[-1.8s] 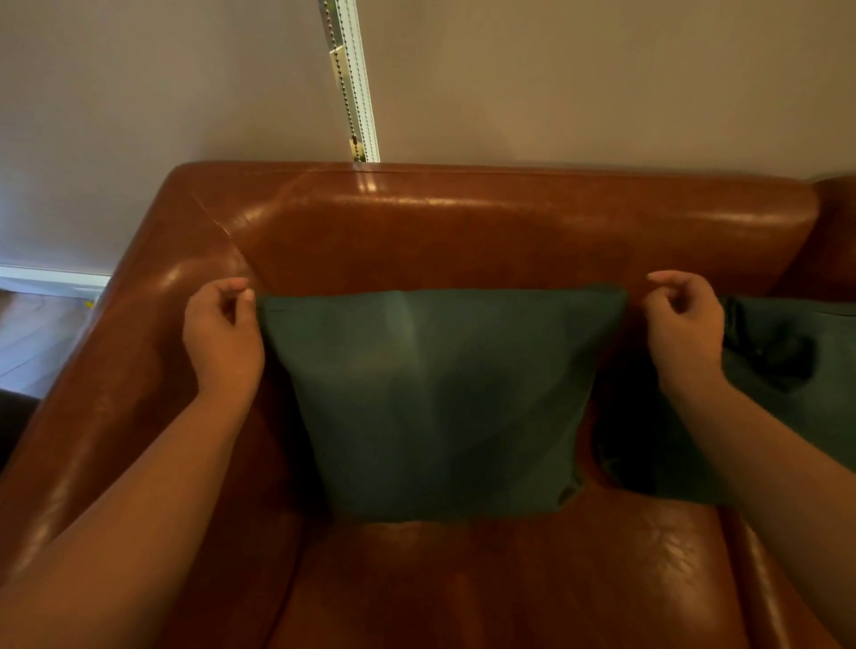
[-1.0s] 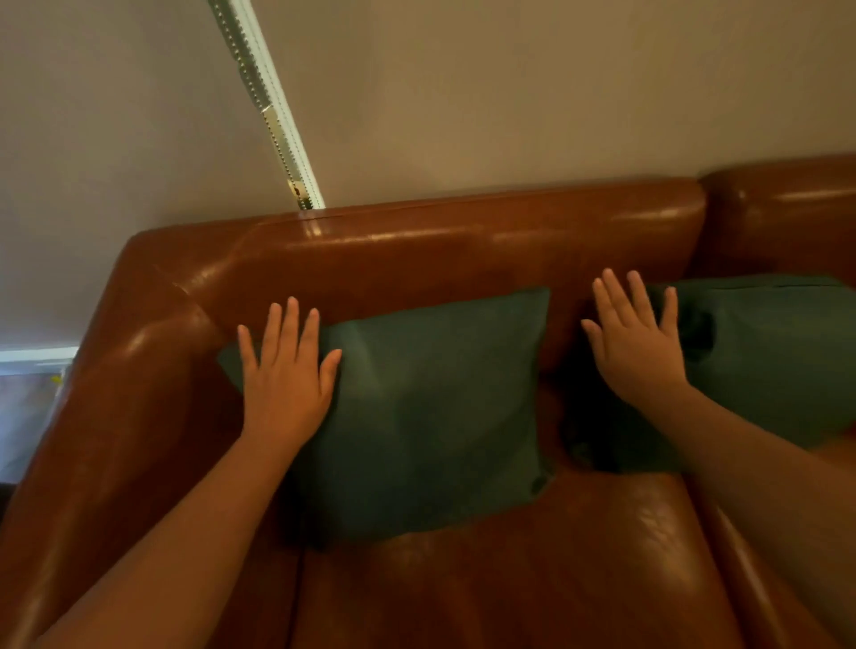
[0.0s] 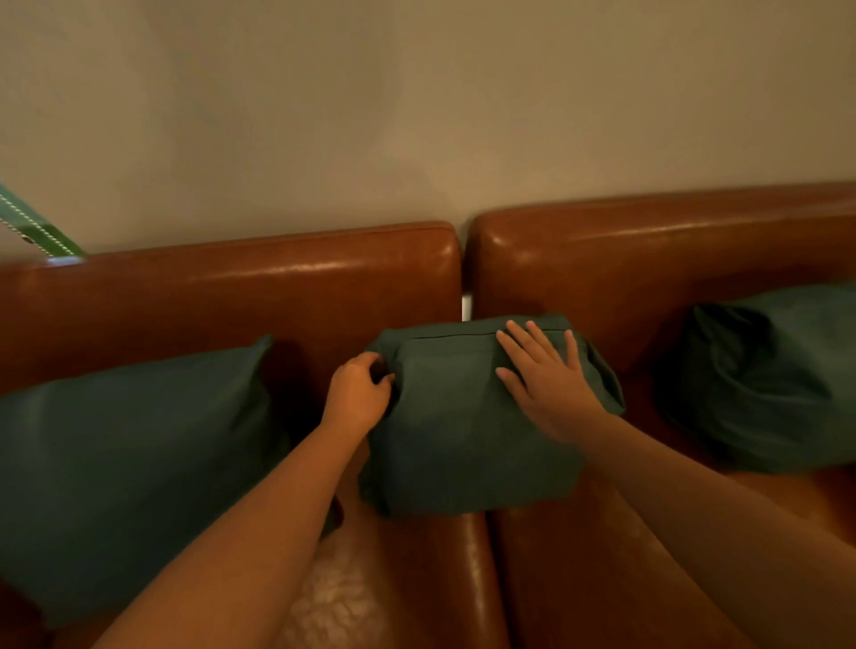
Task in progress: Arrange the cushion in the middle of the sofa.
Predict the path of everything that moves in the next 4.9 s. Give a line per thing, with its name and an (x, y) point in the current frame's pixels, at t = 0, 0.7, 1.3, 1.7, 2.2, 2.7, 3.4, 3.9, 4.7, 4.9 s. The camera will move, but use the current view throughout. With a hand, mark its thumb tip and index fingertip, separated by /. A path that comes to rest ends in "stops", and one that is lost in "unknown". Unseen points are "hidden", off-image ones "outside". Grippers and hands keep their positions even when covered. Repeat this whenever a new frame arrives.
dark green zippered cushion: (481, 415) (483, 411) (488, 413) (487, 414) (490, 411) (488, 410) (486, 410) (480, 417) (461, 412) (469, 410)
left hand: (388, 375)/(381, 358) (384, 375)/(372, 374) (389, 358)/(401, 346) (354, 360)/(358, 346) (379, 362)/(393, 346) (359, 355)/(371, 351) (356, 360)/(359, 339) (428, 301)/(453, 286) (590, 348)/(583, 321) (574, 325)/(579, 325)
right hand: (504, 369)/(501, 326) (464, 354)/(464, 319) (470, 352)/(466, 321) (470, 357)/(468, 323) (472, 357)/(469, 322) (470, 355)/(466, 320) (472, 359)/(466, 323) (626, 352)/(610, 341) (628, 343)/(618, 339) (642, 327)/(632, 316)

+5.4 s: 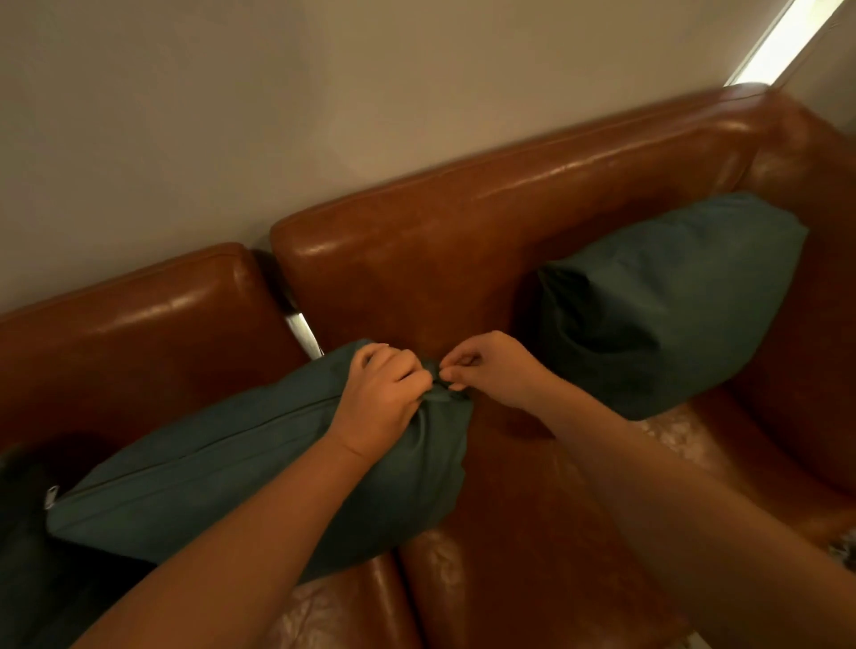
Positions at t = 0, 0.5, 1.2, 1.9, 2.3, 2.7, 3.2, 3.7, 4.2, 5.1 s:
dark green zippered cushion: (301, 462) (295, 472) (302, 470) (373, 442) (375, 415) (393, 412) (356, 420) (344, 426) (342, 428) (351, 433)
left hand: (416, 381)/(419, 385) (431, 384)/(434, 378) (450, 333)/(434, 341) (426, 340)/(433, 339) (337, 307)/(336, 308) (327, 301)/(325, 299) (560, 399)/(576, 383) (490, 434)/(493, 436) (480, 430)/(493, 425) (507, 405)/(508, 407)
right hand: (443, 371)/(442, 370) (463, 335)/(454, 339) (446, 358)/(460, 337) (538, 396)/(525, 396) (516, 412)/(510, 406) (548, 415)/(540, 416) (514, 444)/(508, 435) (523, 428)/(513, 437) (520, 403)/(534, 388) (523, 413)/(535, 408)

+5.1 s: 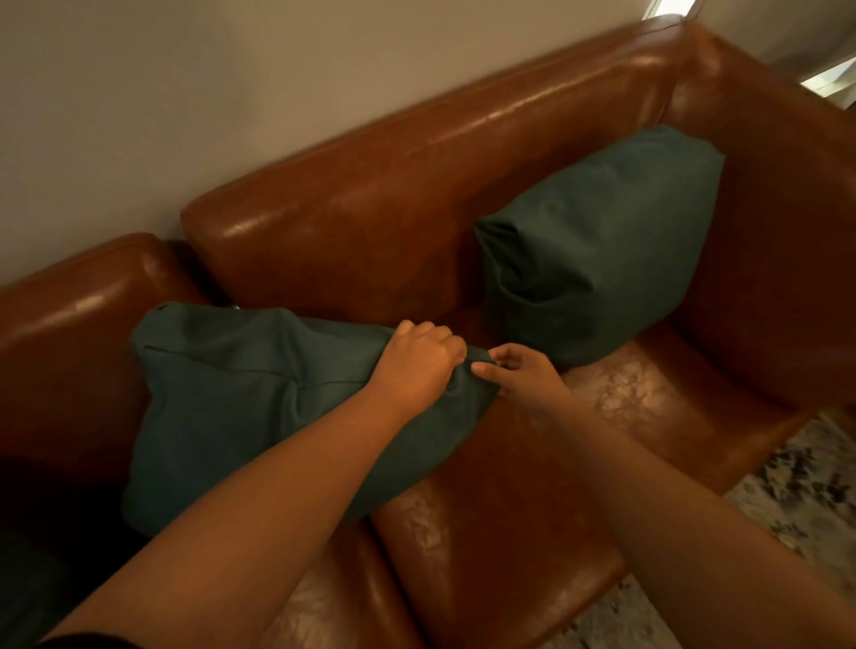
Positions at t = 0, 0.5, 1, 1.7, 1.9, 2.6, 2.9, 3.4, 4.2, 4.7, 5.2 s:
dark green zippered cushion: (294, 415) (321, 413) (255, 451) (311, 396) (270, 407) (285, 402) (268, 407) (185, 476) (239, 453) (251, 441) (249, 438)
left hand: (452, 366)/(452, 367) (397, 313)/(395, 315) (118, 393)/(133, 381) (135, 470)/(148, 473) (88, 422)/(89, 439) (77, 473)/(98, 459) (74, 458)/(98, 470) (92, 369)/(80, 331) outside/(9, 414) outside (8, 479)/(11, 472)
right hand: (468, 371)/(480, 365) (502, 356)/(501, 341) (89, 464)/(67, 449) (186, 443)/(173, 393) (143, 475)/(111, 377) (321, 288)/(337, 248) (330, 278)/(343, 249) (176, 379)/(183, 325) (422, 363)/(414, 345) (408, 289)/(398, 278) (384, 270)/(386, 262)

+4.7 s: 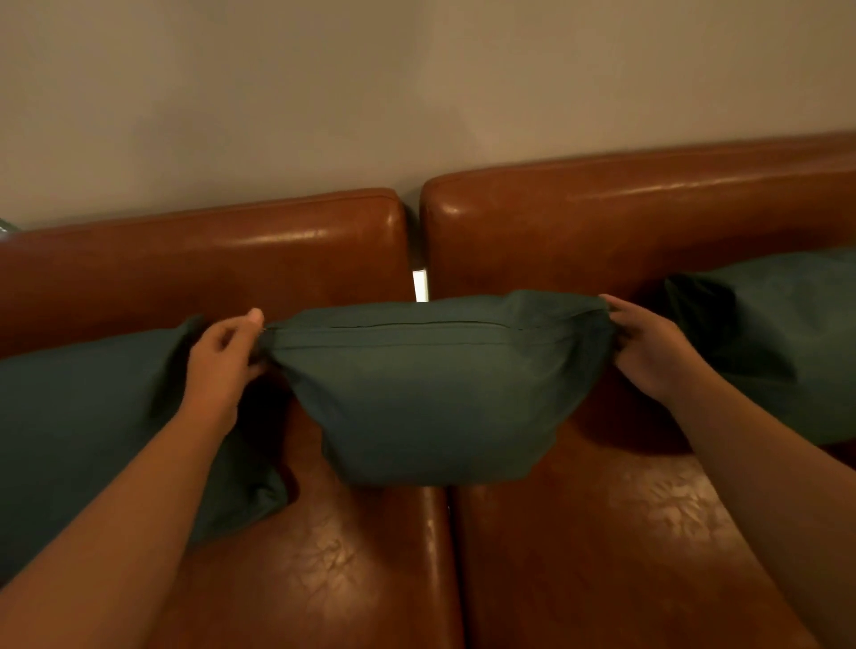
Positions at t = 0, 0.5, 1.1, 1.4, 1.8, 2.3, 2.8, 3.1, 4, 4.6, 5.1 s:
dark green zippered cushion: (435, 388) (433, 385) (433, 383) (430, 386) (435, 387) (427, 385) (424, 377) (423, 373) (426, 366) (412, 365) (454, 375)
left hand: (259, 314)/(264, 322) (268, 341)/(266, 337) (261, 340)/(255, 339) (234, 365)/(250, 357) (301, 386)/(299, 361) (266, 392)/(264, 382) (568, 319)/(541, 303) (546, 305)/(539, 301) (528, 280)/(514, 284) (518, 259)/(506, 264) (466, 286)/(466, 281)
right hand: (608, 314)/(595, 300) (596, 289)/(595, 282) (592, 306)/(597, 295) (617, 309)/(601, 290) (570, 331)/(579, 307) (596, 320)/(589, 289) (600, 320)/(592, 284) (604, 316)/(587, 292) (562, 419)/(546, 420) (552, 431)/(544, 428) (596, 401)/(595, 376)

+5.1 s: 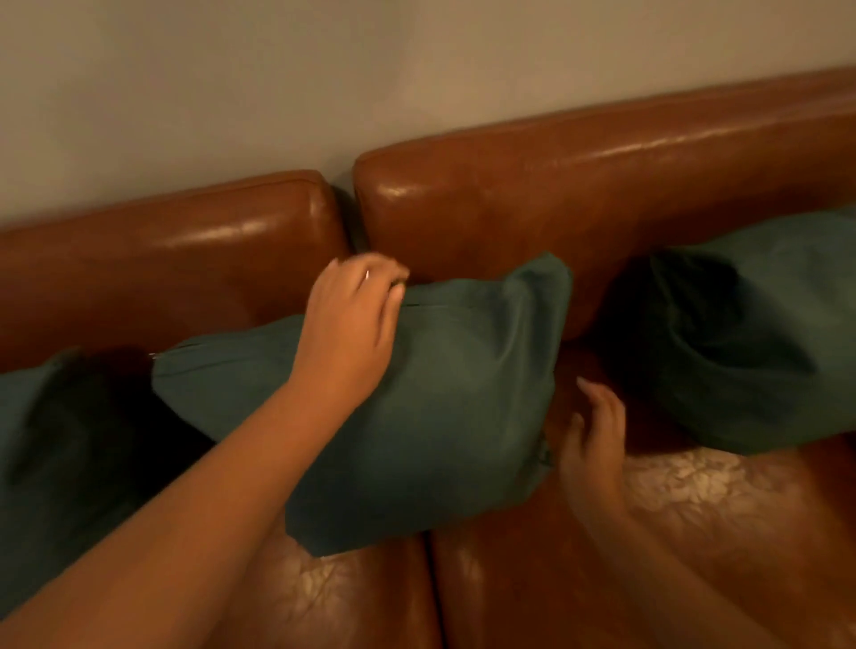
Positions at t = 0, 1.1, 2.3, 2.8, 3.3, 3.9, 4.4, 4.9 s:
dark green zippered cushion: (395, 399) (393, 403) (374, 409) (368, 411) (389, 406) (400, 419) (401, 410) (398, 403)
left hand: (397, 286)/(402, 278) (251, 377)/(219, 328) (204, 477)/(225, 438) (178, 409)/(190, 415) (236, 377)/(219, 313) (441, 294)/(441, 293) (558, 319)/(521, 275) (531, 284)/(526, 282)
right hand: (575, 409)/(573, 379) (555, 261)/(556, 232) (593, 323)/(586, 298) (560, 345)/(559, 323) (546, 423)/(534, 391) (548, 408)/(543, 407) (536, 422)/(533, 394) (540, 393)/(529, 372)

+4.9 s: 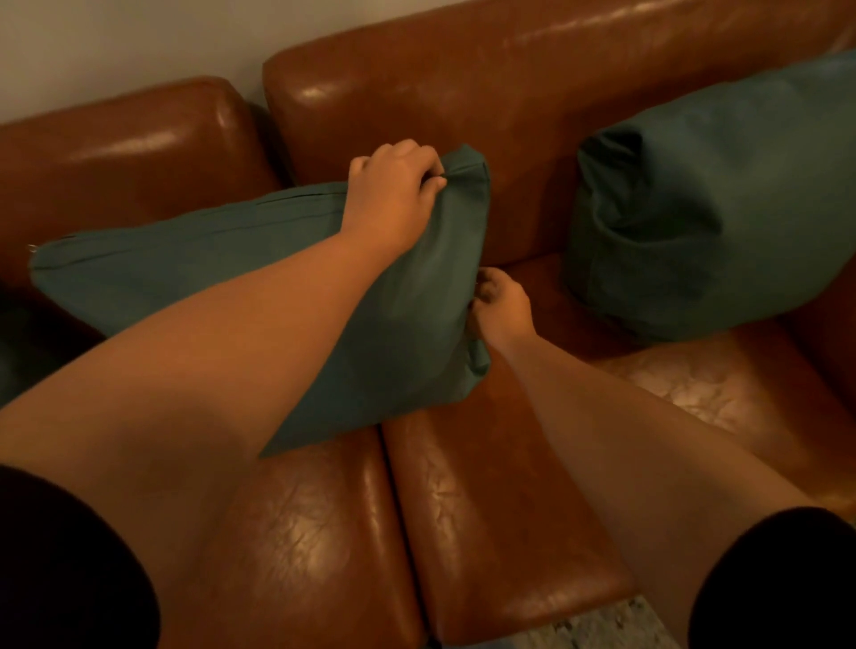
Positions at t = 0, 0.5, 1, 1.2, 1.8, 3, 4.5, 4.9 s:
dark green zippered cushion: (321, 301) (314, 304) (300, 297) (292, 304) (275, 287) (274, 291) (294, 311) (310, 311)
left hand: (439, 165)/(437, 167) (421, 227)/(422, 185) (375, 266)/(360, 206) (285, 262)/(258, 203) (269, 287)/(218, 240) (288, 275)/(257, 226) (40, 253)/(43, 247) (172, 423)/(188, 418)
right hand: (478, 299)/(467, 281) (485, 264)/(481, 233) (407, 229)/(406, 180) (444, 202)/(446, 146) (302, 288)/(301, 230) (298, 266)/(287, 215) (468, 150)/(461, 152) (481, 189)/(471, 153)

